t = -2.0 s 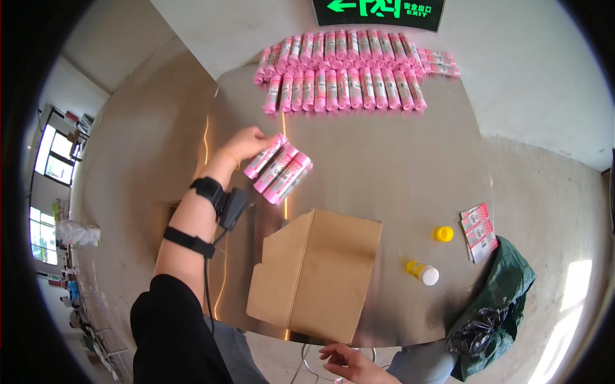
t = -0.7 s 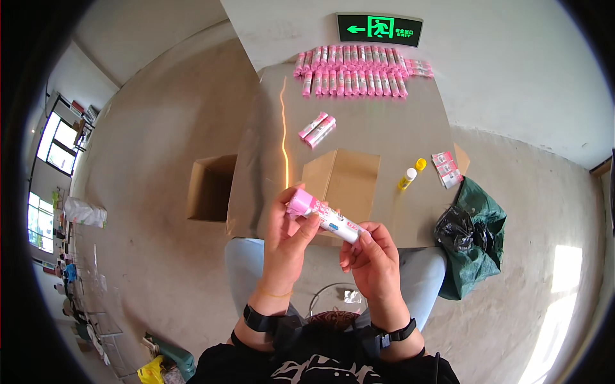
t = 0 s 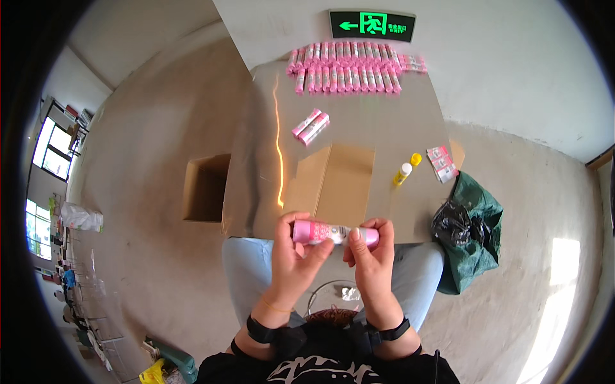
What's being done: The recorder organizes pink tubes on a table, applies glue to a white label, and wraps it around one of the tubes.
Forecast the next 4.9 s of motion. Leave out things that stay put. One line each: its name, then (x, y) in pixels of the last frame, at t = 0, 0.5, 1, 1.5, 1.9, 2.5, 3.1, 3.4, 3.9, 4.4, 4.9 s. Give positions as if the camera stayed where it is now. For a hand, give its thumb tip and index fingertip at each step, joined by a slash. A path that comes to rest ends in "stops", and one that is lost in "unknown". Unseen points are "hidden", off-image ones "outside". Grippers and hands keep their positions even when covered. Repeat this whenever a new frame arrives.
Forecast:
pink roll with white label: (335, 234) (338, 226) (281, 114) (298, 82) stops
pink roll with white label: (307, 122) (307, 122) (307, 122) (307, 122) (307, 122) (300, 120) (335, 198) (332, 232) (335, 245) stops
left hand: (323, 236)/(309, 212) (316, 219)/(319, 220) (275, 123)/(278, 122) (293, 89)/(289, 88) (296, 83)/(288, 82) (301, 120)/(299, 123) (326, 191)/(319, 178) (305, 212)/(300, 206) (306, 231)/(296, 230) (330, 244)/(313, 232) (322, 243)/(315, 236)
right hand: (355, 231)/(362, 228) (362, 226)/(360, 225) (340, 253)/(334, 253) (335, 261)/(332, 262) (334, 260)/(333, 263) (330, 267)/(323, 270) (361, 220)/(364, 204) (377, 239)/(364, 228) (364, 254)/(365, 230) (358, 249)/(361, 234) (362, 236)/(362, 234)

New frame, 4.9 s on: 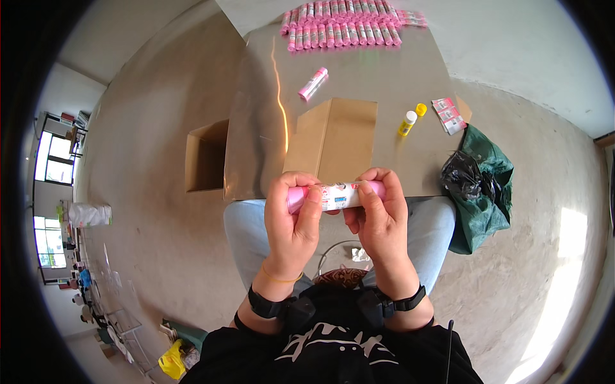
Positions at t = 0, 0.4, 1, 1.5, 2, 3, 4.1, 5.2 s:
pink roll with white label: (291, 38) (291, 38) (291, 38) (291, 38) (291, 38) (291, 38) (279, 56) (307, 27)
pink roll with white label: (335, 196) (341, 195) (330, 157) (305, 45) (341, 30) (337, 60) stops
left hand: (318, 190)/(311, 183) (327, 197)/(321, 189) (304, 156)/(313, 156) (302, 49)/(302, 50) (346, 39)/(334, 35) (328, 67)/(326, 63) (270, 50)/(268, 52) (306, 45)/(304, 35)
right hand: (363, 182)/(363, 180) (344, 188)/(364, 181) (380, 163)/(367, 164) (353, 206)/(349, 203) (356, 211)/(353, 201) (352, 214)/(350, 203) (347, 222)/(345, 211) (351, 220)/(349, 209)

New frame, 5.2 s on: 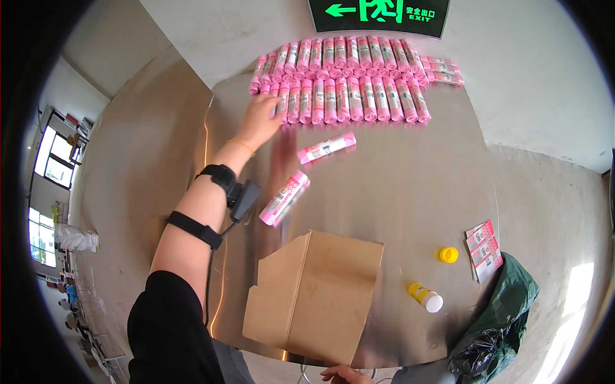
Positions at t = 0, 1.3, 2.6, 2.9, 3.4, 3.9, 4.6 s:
pink roll with white label: (318, 101) (304, 91) (317, 100) stops
left hand: (282, 113)/(279, 96) (293, 93)/(290, 84) (318, 128)/(314, 104) (316, 120)/(312, 97) (301, 120)/(298, 104) (301, 121)/(294, 108) (300, 122)/(293, 103)

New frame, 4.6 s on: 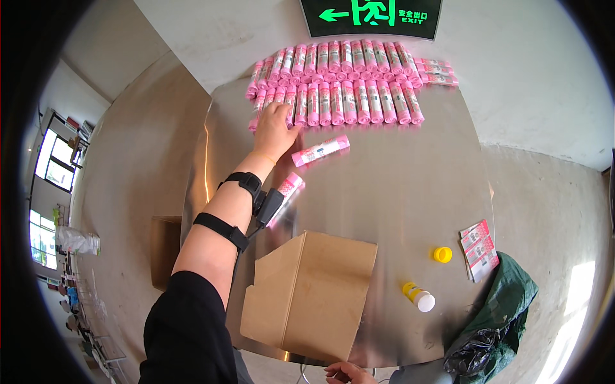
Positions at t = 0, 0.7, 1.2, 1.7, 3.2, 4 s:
left hand: (298, 125)/(290, 108) (288, 127)/(282, 120) (275, 128)/(266, 119) (283, 128)/(277, 118) (289, 120)/(284, 107) (311, 120)/(309, 120)

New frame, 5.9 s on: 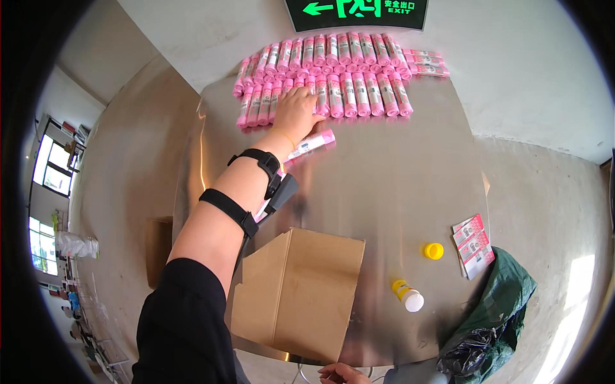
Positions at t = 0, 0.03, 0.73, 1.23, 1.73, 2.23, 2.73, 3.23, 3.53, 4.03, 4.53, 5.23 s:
pink roll with white label: (348, 95) (348, 95) (348, 95) (348, 92) (350, 94) (349, 91) (342, 90) (354, 92) (357, 93) (362, 94) (351, 88) (351, 88)
left hand: (322, 111)/(315, 107) (321, 112)/(314, 107) (342, 116)/(339, 103) (348, 109)/(348, 110) (347, 107)/(341, 100) (345, 104)/(346, 92) (334, 93)/(333, 88) (349, 106)/(354, 109) (350, 108)/(353, 115) (354, 119)/(349, 91) (245, 160)/(236, 145) (300, 156)/(295, 149)
right hand: (324, 380)/(324, 371) (324, 380)/(324, 371) (323, 381)/(325, 372) (324, 381)/(326, 373) (324, 381)/(326, 372) (325, 382)/(325, 373) (325, 382)/(326, 373) (325, 382)/(326, 373) (326, 382)/(326, 373) (326, 381)/(326, 372) outside/(312, 375) outside/(297, 383)

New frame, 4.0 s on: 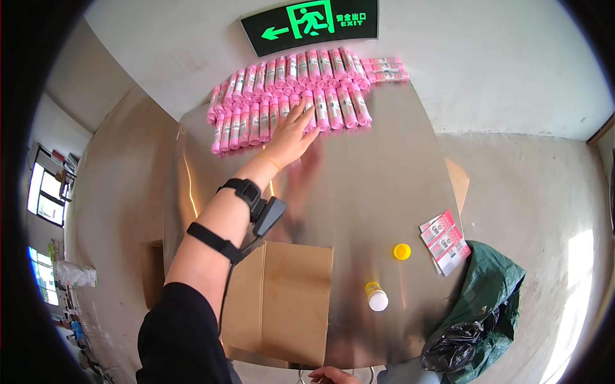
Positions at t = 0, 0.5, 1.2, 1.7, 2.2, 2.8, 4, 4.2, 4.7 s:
pink roll with white label: (267, 163) (267, 163) (258, 165) (259, 160) (296, 130) (323, 104) (331, 101) stops
pink roll with white label: (309, 110) (297, 106) stops
left hand: (314, 132)/(307, 107) (219, 182)/(211, 169) (269, 173)/(264, 167) (283, 170)/(266, 150) (313, 136)/(301, 129) (331, 120)/(316, 100) (235, 92)/(235, 80) (235, 90)/(237, 80) (237, 93)/(235, 86)
right hand: (313, 383)/(313, 376) outside/(302, 380) outside outside outside outside outside/(305, 380) stops

